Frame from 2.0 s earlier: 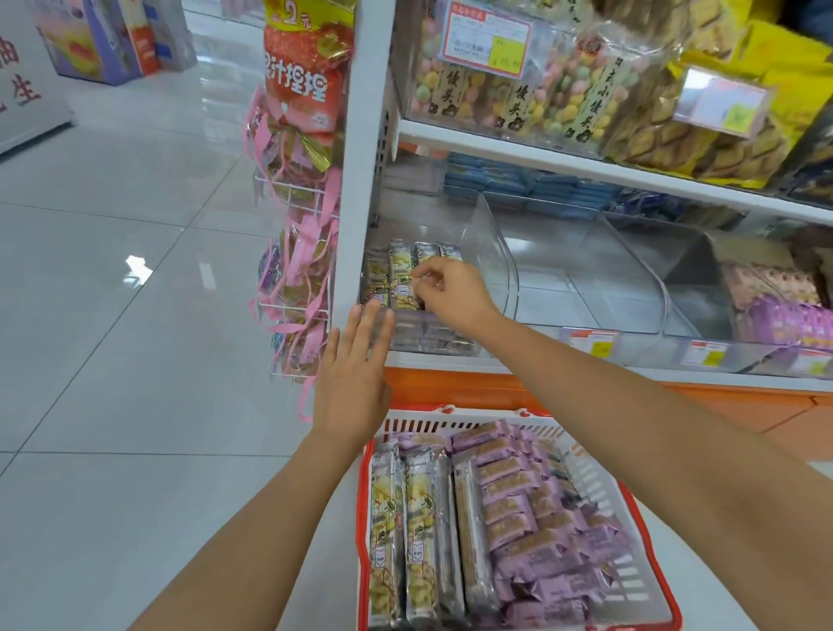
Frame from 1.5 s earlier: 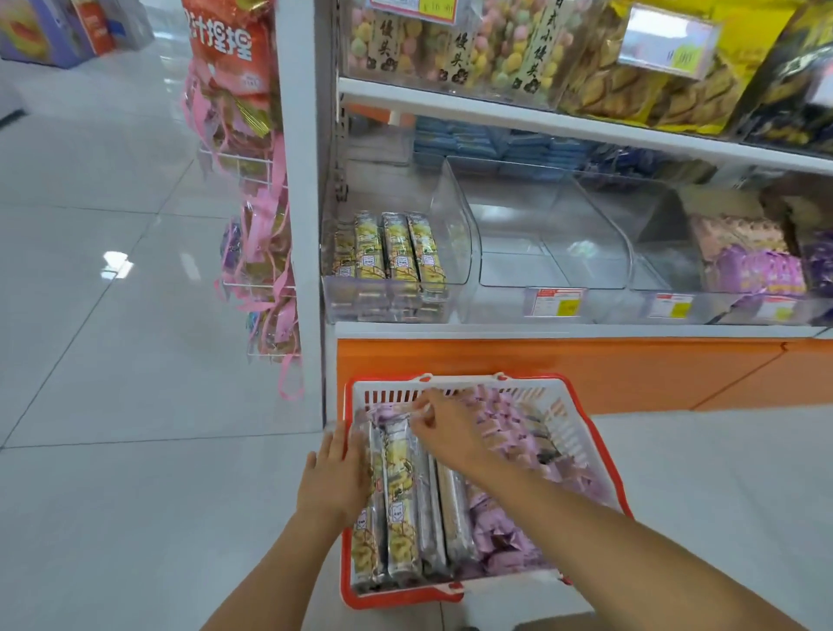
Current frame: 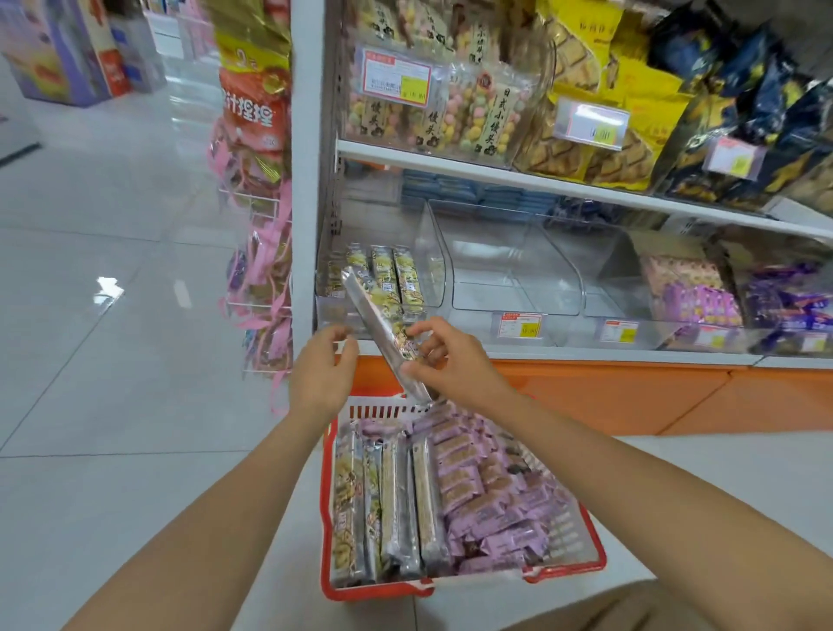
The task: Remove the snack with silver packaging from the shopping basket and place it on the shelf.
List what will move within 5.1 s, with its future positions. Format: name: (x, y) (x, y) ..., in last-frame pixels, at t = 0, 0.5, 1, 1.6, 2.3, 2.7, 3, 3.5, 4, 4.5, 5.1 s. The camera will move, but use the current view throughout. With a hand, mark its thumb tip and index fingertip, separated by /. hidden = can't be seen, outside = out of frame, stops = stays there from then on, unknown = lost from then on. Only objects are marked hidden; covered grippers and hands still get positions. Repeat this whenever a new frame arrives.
silver and yellow snack pack: (387, 336) (353, 257) (336, 266) stops
silver and yellow snack pack: (400, 505) (400, 505) (400, 505) (400, 505) (397, 499) (400, 499) (395, 439) (382, 420) (406, 337) (413, 260) (404, 270)
left hand: (350, 338)/(352, 331) (321, 346)/(314, 290) (318, 351)/(311, 297) (327, 364)/(309, 310) (357, 488)/(346, 445) (357, 490)/(347, 446) (356, 427)/(351, 425) (360, 381)/(344, 395) (352, 334)/(349, 330) (354, 335)/(347, 286) (350, 349)/(349, 299)
right hand: (403, 367)/(406, 336) (339, 252)/(355, 245) (326, 262)/(339, 282) (347, 271)/(338, 267) (381, 487)/(401, 453) (382, 492)/(410, 455) (401, 442)/(391, 421) (397, 422)/(401, 395) (422, 362)/(421, 333) (412, 263)/(424, 263) (404, 269)/(414, 270)

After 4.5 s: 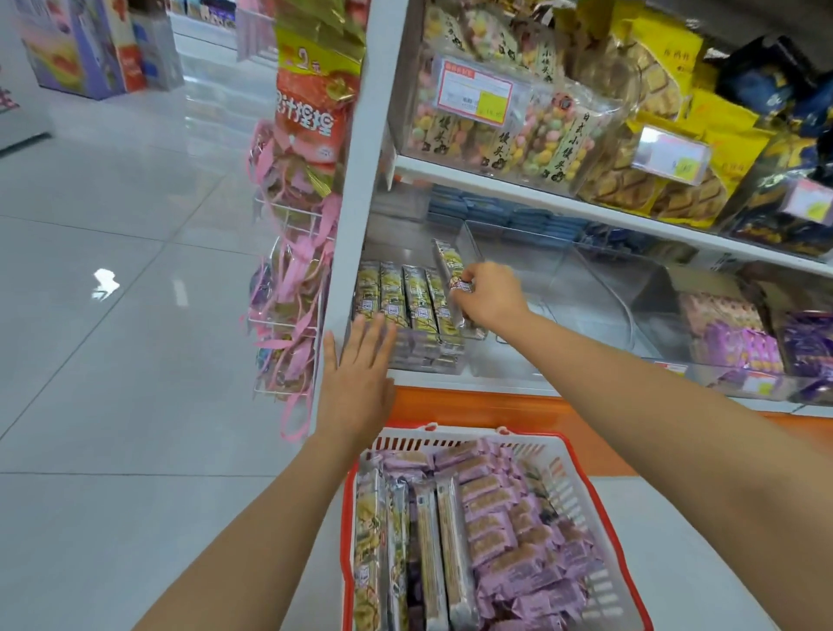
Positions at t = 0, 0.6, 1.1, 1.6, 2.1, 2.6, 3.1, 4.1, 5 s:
silver and yellow snack pack: (456, 553) (456, 553) (456, 553) (456, 553) (457, 550) (457, 542) (457, 474) (469, 338) (418, 290)
left hand: (391, 367)/(389, 313) (383, 380)/(387, 326) (383, 382)/(388, 326) (383, 438)/(383, 384) (385, 527)/(380, 480) (385, 530)/(382, 480) (424, 432)/(418, 440) (404, 350)/(402, 338) (372, 379)/(392, 323)
right hand: (458, 290)/(469, 291) (444, 295)/(453, 296) (433, 303)/(454, 314) (435, 353)/(435, 359) (443, 523)/(465, 478) (440, 533)/(474, 486) (473, 482)/(452, 460) (469, 358)/(481, 332) (403, 292)/(424, 288)

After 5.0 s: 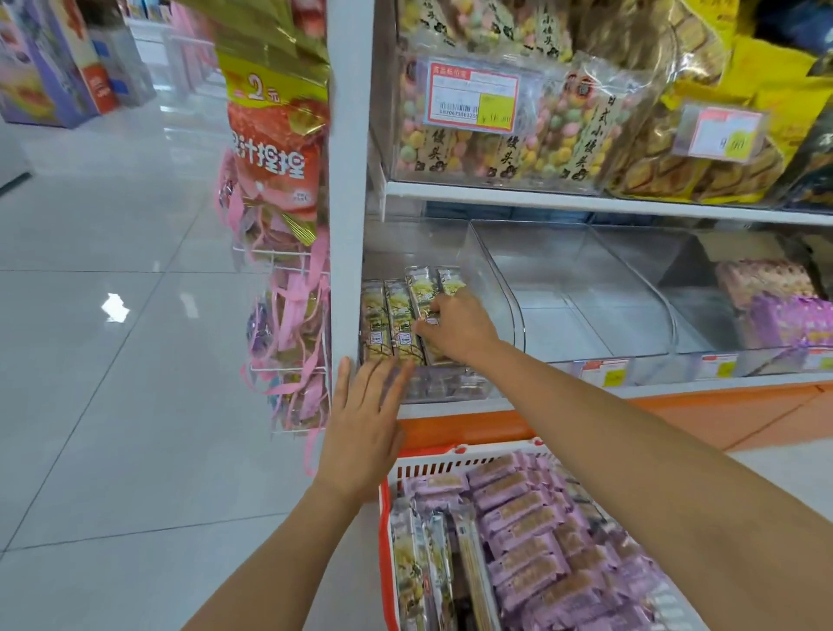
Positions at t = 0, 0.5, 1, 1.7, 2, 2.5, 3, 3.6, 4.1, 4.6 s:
silver and yellow snack pack: (475, 572) (475, 572) (481, 600) (468, 533) (463, 524) (473, 486) (486, 388) (423, 301) (412, 314) (404, 306)
left hand: (392, 424)/(406, 362) (403, 449)/(405, 382) (427, 557)/(419, 500) (418, 511)/(416, 486) (428, 461)/(436, 464) (436, 417)/(429, 438) (398, 421)/(394, 372) (374, 426)/(383, 363) (373, 424)/(383, 362) (381, 478)/(386, 411)
right hand: (413, 320)/(435, 309) (450, 340)/(446, 347) (469, 531)/(482, 500) (461, 525)/(464, 489) (464, 515)/(449, 490) (471, 515)/(479, 474) (478, 400)/(485, 375) (396, 286)/(413, 282) (386, 306)/(415, 322) (410, 357)/(409, 366)

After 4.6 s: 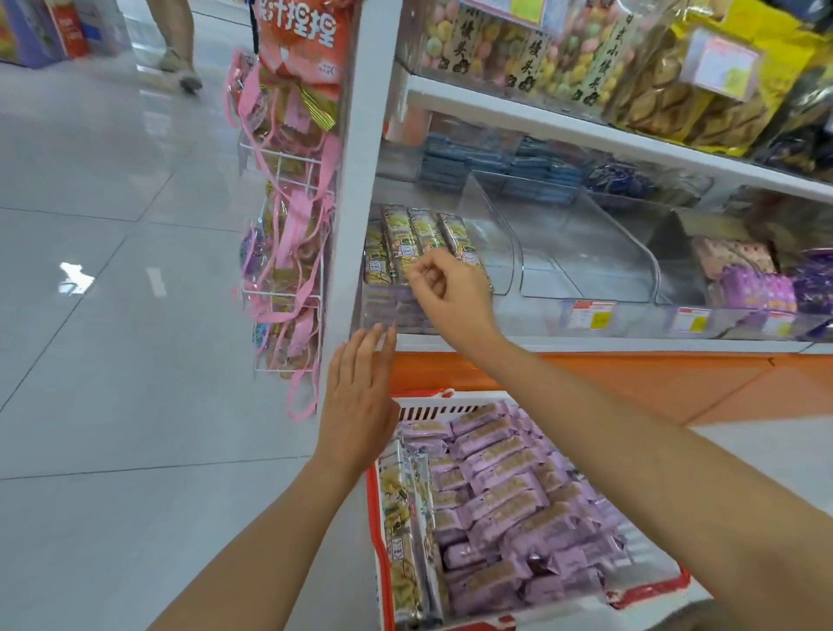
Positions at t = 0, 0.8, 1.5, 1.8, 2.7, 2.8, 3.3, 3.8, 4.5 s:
silver and yellow snack pack: (400, 533) (402, 525) (429, 461) (443, 429) (468, 315) (449, 287) (394, 248) (383, 249) (379, 245)
left hand: (375, 400)/(384, 333) (376, 458)/(369, 418) (399, 429)/(396, 423) (434, 398)/(416, 386) (375, 352)/(371, 289) (372, 351)/(372, 285) (354, 353)/(369, 288) (353, 357)/(370, 289) (379, 446)/(384, 409)
right hand: (415, 272)/(413, 281) (397, 493)/(409, 471) (432, 432)/(435, 437) (440, 406)/(446, 388) (466, 326)/(472, 297) (444, 292)/(449, 268) (371, 230)/(391, 234) (374, 263)/(374, 241) (412, 344)/(407, 348)

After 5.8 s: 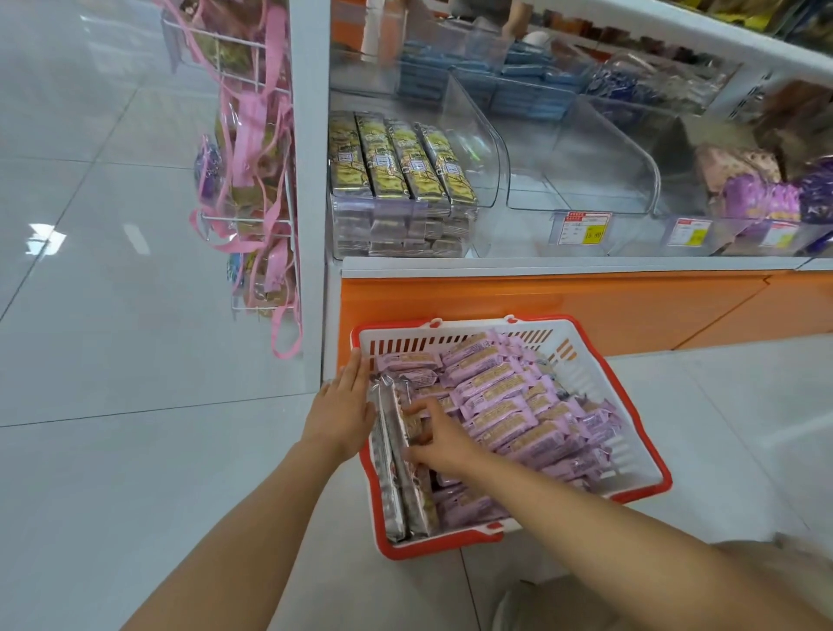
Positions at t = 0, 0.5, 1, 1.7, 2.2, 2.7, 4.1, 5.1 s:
silver and yellow snack pack: (413, 455) (406, 382) (410, 321) (455, 141) (442, 142) (450, 140) stops
silver and yellow snack pack: hidden (413, 458) (413, 458) (413, 458) (413, 458) (413, 458) (419, 369) (433, 150)
left hand: (374, 395)/(364, 345) (385, 329)/(381, 332) (345, 262)/(361, 287) (364, 268)/(377, 190) (360, 266)/(377, 191) (366, 288)/(375, 223) (402, 319)/(392, 333) (353, 268)/(359, 188)
right hand: (402, 452)/(404, 412) (397, 396)/(411, 346) (444, 352)/(440, 309) (456, 140)/(472, 136) (441, 136)/(458, 163) (426, 178)/(422, 180) (410, 376)/(415, 341) (437, 160)/(444, 143)

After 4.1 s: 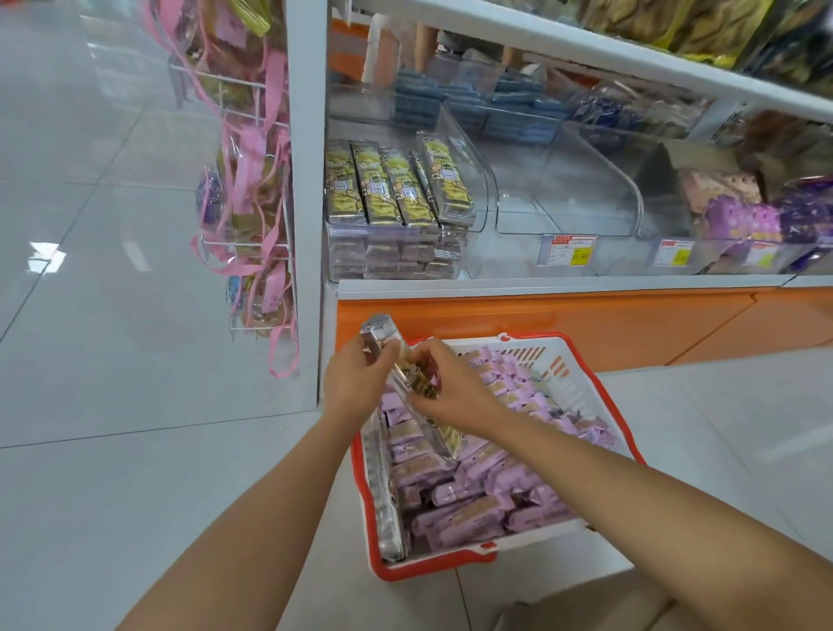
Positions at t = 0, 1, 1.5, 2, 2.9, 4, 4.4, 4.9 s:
silver and yellow snack pack: (413, 388) (423, 180) (420, 174) (412, 172) (419, 174) (419, 174) (419, 174) hidden
silver and yellow snack pack: (383, 484) (383, 484) (383, 484) (383, 484) (383, 484) (416, 373) (400, 328) (420, 187)
left hand: (396, 339)/(387, 353) (348, 290)/(354, 216) (347, 293)/(354, 220) (345, 291)/(354, 219) (359, 401)/(355, 352) (391, 331)/(379, 335) (340, 278)/(349, 298) (354, 285)/(349, 212)
right hand: (403, 395)/(409, 361) (427, 190)/(434, 173) (409, 166)/(421, 169) (398, 164)/(415, 176) (376, 321)/(379, 323) (402, 381)/(406, 331) (425, 360)/(416, 316) (424, 198)/(430, 177)

